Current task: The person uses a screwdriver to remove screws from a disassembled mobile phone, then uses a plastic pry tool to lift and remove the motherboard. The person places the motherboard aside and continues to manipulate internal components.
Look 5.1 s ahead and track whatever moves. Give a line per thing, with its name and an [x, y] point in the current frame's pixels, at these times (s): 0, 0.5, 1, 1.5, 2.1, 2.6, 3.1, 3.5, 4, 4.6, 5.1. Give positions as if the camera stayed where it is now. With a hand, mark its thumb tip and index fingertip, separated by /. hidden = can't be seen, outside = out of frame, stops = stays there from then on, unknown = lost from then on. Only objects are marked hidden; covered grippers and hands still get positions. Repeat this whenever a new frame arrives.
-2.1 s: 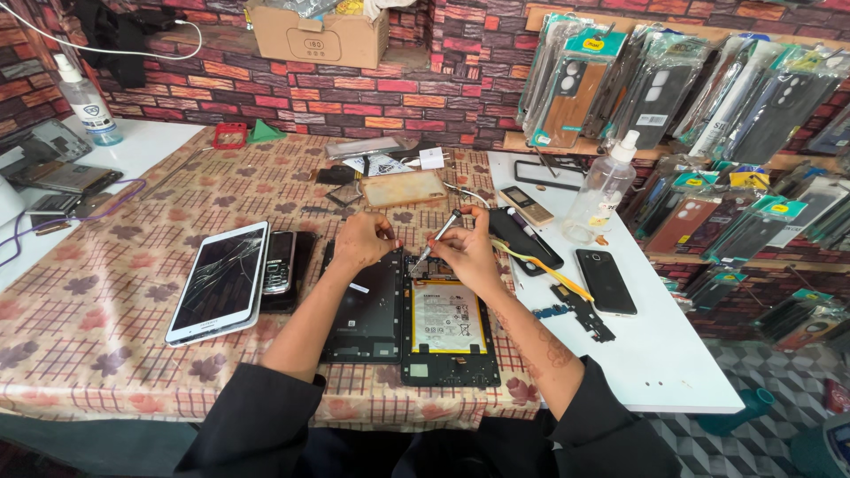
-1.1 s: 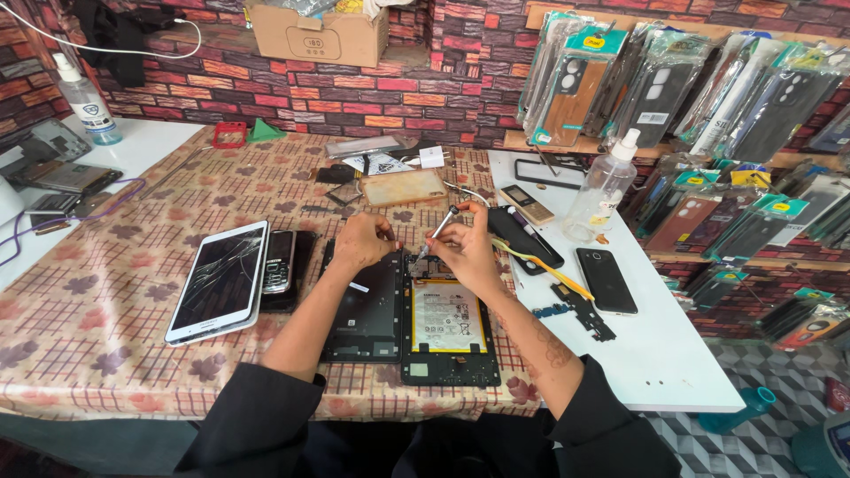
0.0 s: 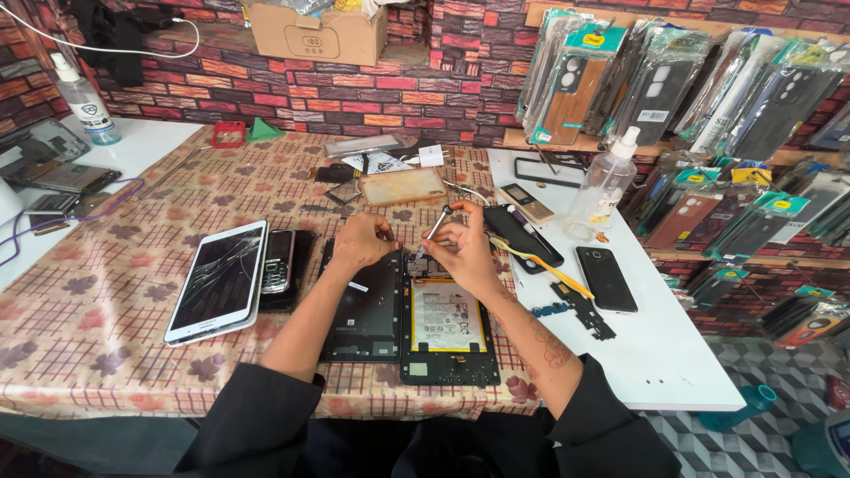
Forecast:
silver precision screwdriver: [436, 228] [434, 229] [427, 231] [413, 242] stops
right hand: [425, 243]/[450, 210] [425, 244]/[448, 212] [419, 249]/[439, 213] [412, 255]/[422, 222] [404, 261]/[423, 222] [411, 251]/[417, 218] [408, 259]/[429, 218] [410, 258]/[420, 223] [411, 252]/[422, 212] [412, 257]/[424, 218] [416, 248]/[421, 217]

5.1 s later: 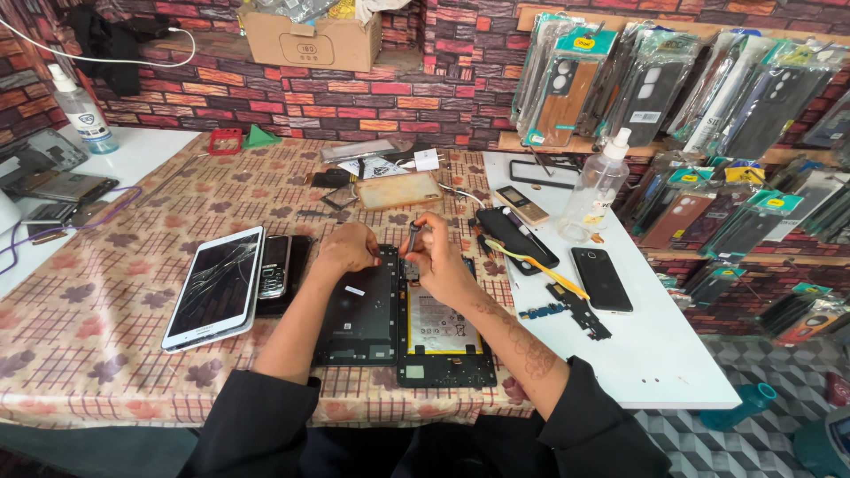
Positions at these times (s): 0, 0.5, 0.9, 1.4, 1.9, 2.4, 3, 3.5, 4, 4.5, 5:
silver precision screwdriver: [412, 242] [406, 243] [406, 243] [418, 241] [410, 249] [427, 237] [437, 229] [431, 232] [414, 236] [413, 237] [403, 239]
left hand: [377, 266]/[374, 258] [394, 267]/[383, 252] [399, 274]/[390, 260] [402, 273]/[386, 259] [390, 255]/[371, 253] [390, 254]/[373, 251] [391, 254]/[373, 252] [391, 254]/[374, 252] [391, 254]/[374, 251] [385, 268]/[384, 256] [385, 270]/[386, 259]
right hand: [411, 252]/[416, 221] [395, 270]/[412, 223] [404, 255]/[408, 218] [402, 260]/[425, 220] [399, 263]/[425, 235] [410, 248]/[442, 223] [422, 235]/[454, 213] [417, 240]/[446, 214] [410, 248]/[421, 219] [403, 255]/[424, 220] [400, 251]/[407, 220]

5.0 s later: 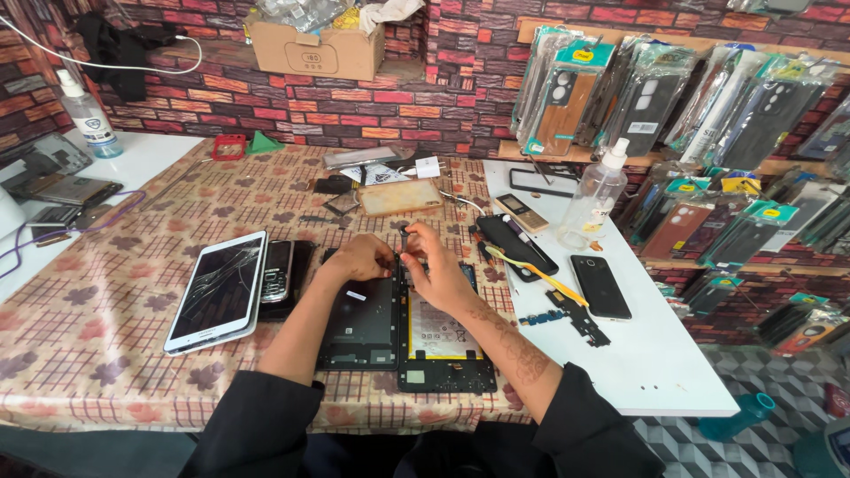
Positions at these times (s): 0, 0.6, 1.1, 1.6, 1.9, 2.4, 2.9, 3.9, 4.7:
silver precision screwdriver: [405, 244] [404, 243] [402, 248] [414, 241] [407, 249] [411, 239] [415, 241] [412, 248] [439, 232]
right hand: [402, 257]/[410, 226] [400, 258]/[411, 224] [394, 262]/[404, 231] [410, 255]/[422, 223] [397, 271]/[415, 231] [414, 250]/[418, 219] [405, 258]/[425, 223] [403, 263]/[425, 229] [427, 243]/[453, 214]

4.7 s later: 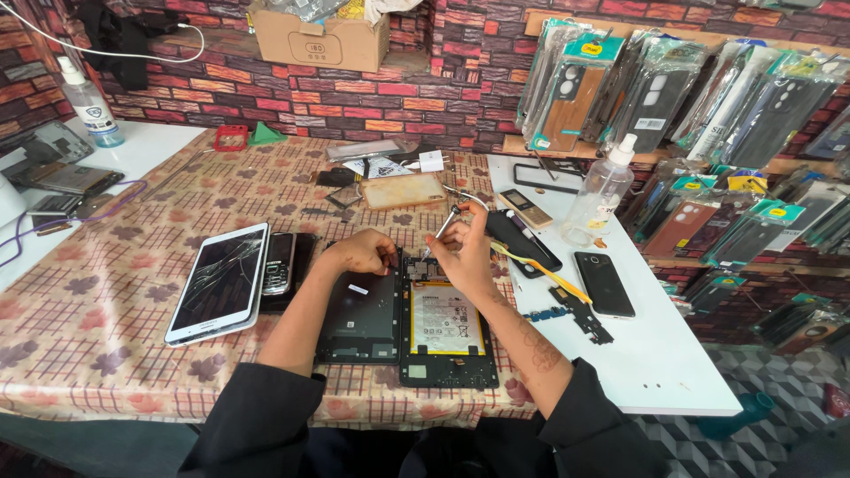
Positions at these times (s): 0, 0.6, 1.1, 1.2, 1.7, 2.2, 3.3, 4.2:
left hand: [384, 274]/[392, 265] [384, 273]/[392, 265] [398, 265]/[393, 259] [406, 266]/[391, 260] stops
right hand: [431, 238]/[458, 209] [430, 237]/[456, 209] [445, 230]/[474, 204] [446, 231]/[475, 203] [445, 232]/[472, 204] [443, 233]/[471, 202] [436, 236]/[452, 206] [438, 236]/[449, 205]

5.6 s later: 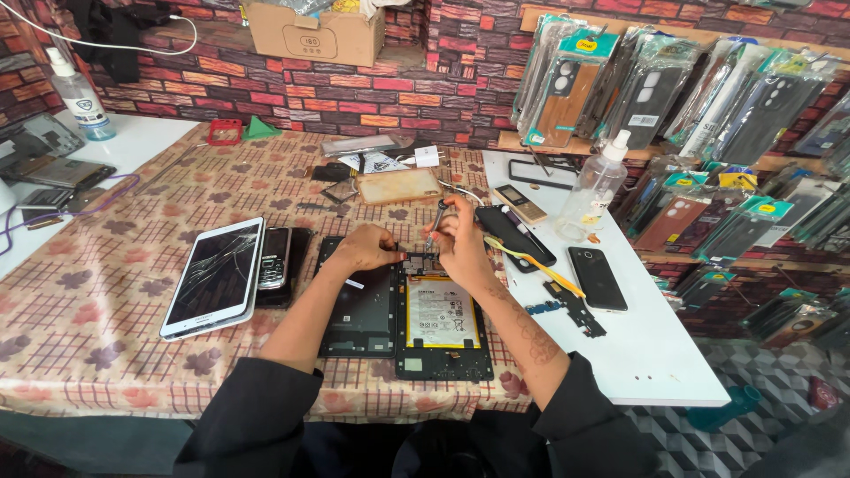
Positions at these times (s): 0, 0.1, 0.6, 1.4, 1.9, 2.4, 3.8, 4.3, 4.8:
silver precision screwdriver: [437, 222] [438, 223] [440, 223] [440, 228] [423, 246] [526, 241] hidden hidden hidden
yellow toothbrush: [534, 263] [534, 263] [534, 263] [534, 263] [534, 263] [534, 263] [441, 295] [443, 303] [461, 289]
opened tablet with exposed battery: [441, 315] [441, 315] [441, 315] [441, 315] [441, 315] [444, 306] [441, 278] stops
left hand: [403, 260]/[389, 253] [403, 259]/[388, 253] [402, 258]/[388, 253] [397, 263]/[384, 250] [406, 266]/[394, 244] [425, 297]/[428, 244] [423, 284]/[414, 241] stops
right hand: [435, 230]/[445, 196] [433, 235]/[449, 202] [439, 232]/[455, 202] [434, 229]/[462, 201] [426, 243]/[429, 211] [515, 240]/[515, 223] [466, 305]/[462, 295] [464, 311]/[460, 301] [484, 296]/[481, 289]

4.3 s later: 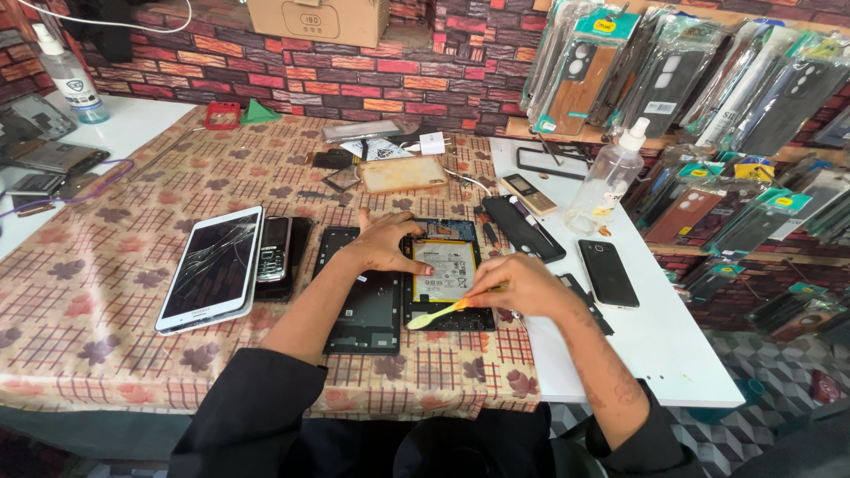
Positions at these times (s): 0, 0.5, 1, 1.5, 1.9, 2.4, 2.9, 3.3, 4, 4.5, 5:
yellow toothbrush: [457, 307] [474, 290] [520, 290] [516, 300] [505, 296] [534, 308] [546, 230] [547, 232] [545, 252] stops
narrow blue circuit board: [558, 308] [558, 308] [558, 308] [558, 308] [558, 308] [558, 308] [558, 308] [558, 308] [554, 305] [480, 311] [473, 306]
right hand: [472, 308]/[467, 297] [492, 293]/[489, 285] [531, 294]/[531, 283] [529, 302]/[527, 292] [517, 300]/[513, 288] [545, 309]/[540, 302] [549, 236]/[556, 230] [552, 242]/[561, 242] [546, 312]/[552, 303] [491, 308]/[486, 298] [487, 309]/[488, 276]

